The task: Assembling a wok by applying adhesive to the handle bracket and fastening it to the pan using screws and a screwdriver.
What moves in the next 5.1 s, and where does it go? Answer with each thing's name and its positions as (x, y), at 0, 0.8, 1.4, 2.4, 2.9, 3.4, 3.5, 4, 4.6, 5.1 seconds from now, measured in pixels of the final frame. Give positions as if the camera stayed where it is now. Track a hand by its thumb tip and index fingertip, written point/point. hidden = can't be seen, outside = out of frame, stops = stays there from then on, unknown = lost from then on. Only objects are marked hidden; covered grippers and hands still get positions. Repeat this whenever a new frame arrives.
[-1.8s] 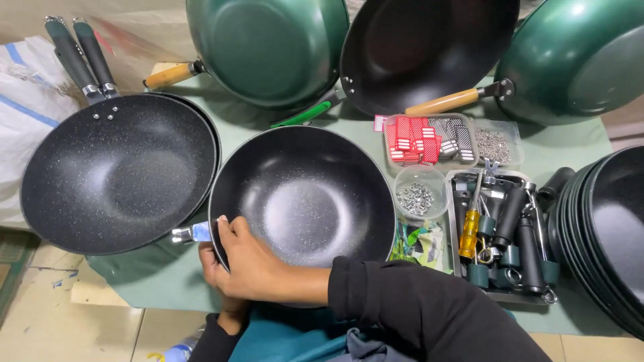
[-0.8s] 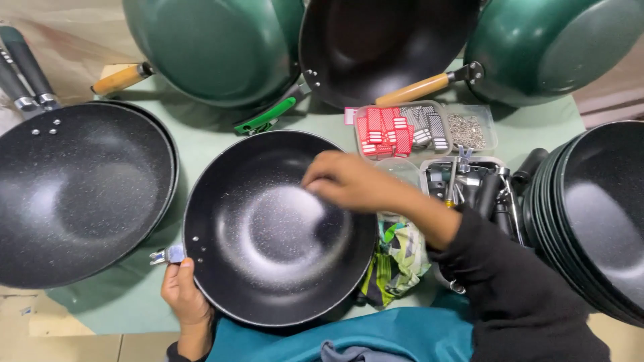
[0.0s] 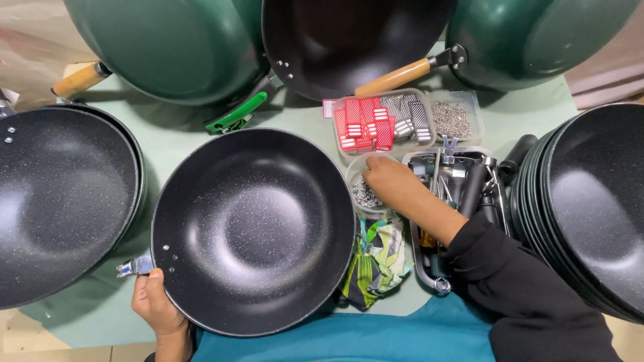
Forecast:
green wok with black speckled interior and metal handle bracket: (254, 231) (257, 231) (266, 227) stops
left hand: (156, 272)/(161, 258) (161, 269)/(168, 267) (161, 265)/(166, 272) (155, 272)/(155, 267) (163, 271)/(163, 268) (160, 271)/(164, 267) (157, 271)/(162, 267) (161, 261)/(164, 263) (170, 260)/(172, 265) (173, 256)/(177, 261)
right hand: (386, 184)/(380, 183) (383, 185)/(382, 188) (383, 173)/(384, 173) (162, 267)/(165, 263) (167, 270)/(170, 264) (172, 249)/(175, 247) (181, 237)/(184, 236) (185, 245)/(187, 244) stops

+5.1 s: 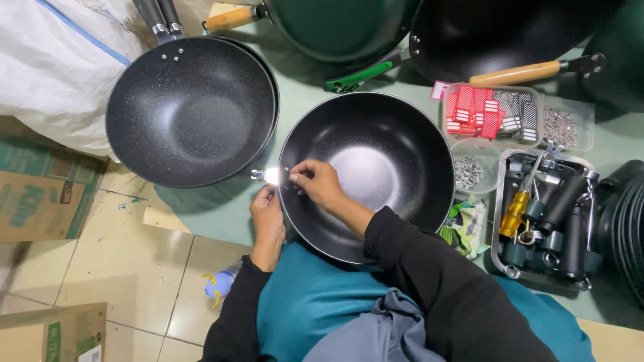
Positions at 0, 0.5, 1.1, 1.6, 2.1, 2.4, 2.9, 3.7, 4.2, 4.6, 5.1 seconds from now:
green wok with black speckled interior and metal handle bracket: (366, 178) (366, 178) (366, 178) (368, 178) (365, 176) (365, 175) (366, 175) (349, 172) (357, 153) (393, 139) (394, 146)
left hand: (282, 183)/(284, 188) (284, 183)/(287, 187) (283, 183)/(286, 185) (284, 183)/(285, 184) (287, 179)/(286, 181) (288, 180)/(287, 183) (287, 177)/(286, 181) (280, 174)/(272, 177) (354, 133)/(353, 127) (449, 113)/(448, 106) (470, 123)/(472, 119)
right hand: (291, 176)/(292, 174) (291, 178)/(291, 175) (293, 177)/(294, 177) (291, 190)/(294, 179) (285, 223)/(292, 178) (288, 221)/(293, 180) (290, 220)/(293, 177) (306, 235)/(285, 183) (355, 206)/(352, 170) (429, 178)/(440, 142) (476, 147)/(475, 146)

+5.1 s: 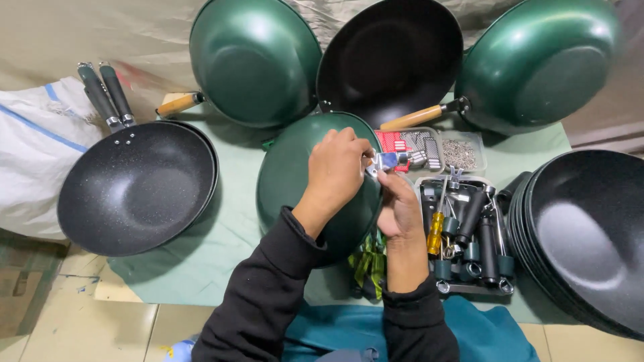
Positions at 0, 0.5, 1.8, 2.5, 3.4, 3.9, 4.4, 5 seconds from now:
right hand: (384, 180)/(382, 180) (372, 176)/(371, 178) stops

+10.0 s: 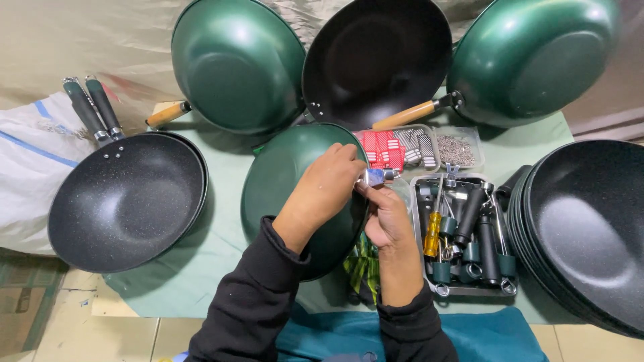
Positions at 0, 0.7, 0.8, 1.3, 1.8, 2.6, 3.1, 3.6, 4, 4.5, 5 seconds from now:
green wok with black speckled interior and metal handle bracket: (306, 202) (304, 203) (304, 203) (303, 203) (304, 204) (293, 201) (251, 196) (263, 215) (277, 227) stops
left hand: (354, 174)/(354, 177) (356, 172)/(356, 176) (355, 169)/(356, 172) (354, 175)/(356, 176) (358, 175)/(357, 175) (337, 168)/(336, 167) (238, 166)/(240, 165) (189, 225)/(194, 229) (211, 245)/(211, 252) (220, 259)/(220, 258) (220, 255)/(218, 254)
right hand: (360, 182)/(357, 180) (362, 184)/(358, 183) (361, 183)/(357, 182) (361, 184)/(357, 183) (362, 184)/(358, 182) (336, 197)/(337, 184) (258, 205)/(260, 187) (205, 270)/(191, 231) (217, 281)/(209, 246) (228, 286)/(220, 253) (224, 297)/(222, 255)

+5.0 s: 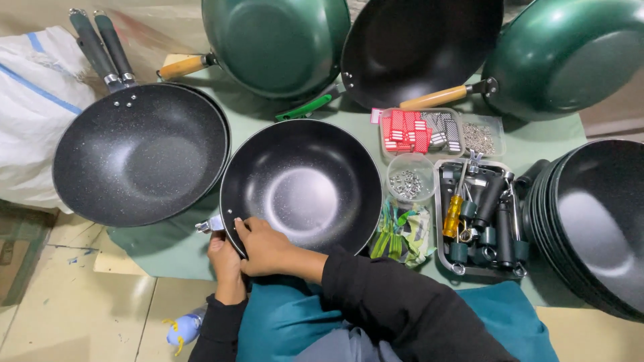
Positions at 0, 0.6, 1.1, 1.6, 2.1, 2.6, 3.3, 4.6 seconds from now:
green wok with black speckled interior and metal handle bracket: (301, 195) (296, 202) (294, 202) (295, 203) (295, 201) (302, 200) (307, 197) (319, 193)
left hand: (235, 221)/(233, 220) (231, 223)/(226, 222) (237, 224)/(225, 219) (241, 228)/(226, 219) (232, 223)/(226, 221) (232, 222)/(226, 219) (233, 223)/(231, 226) (243, 210)/(244, 214)
right hand: (244, 261)/(241, 220) (388, 173)/(387, 170) (404, 182)/(398, 183) (405, 181)/(404, 182) (410, 178)/(406, 175) (410, 175)/(411, 179) (417, 179)/(420, 182) (416, 179)/(419, 178)

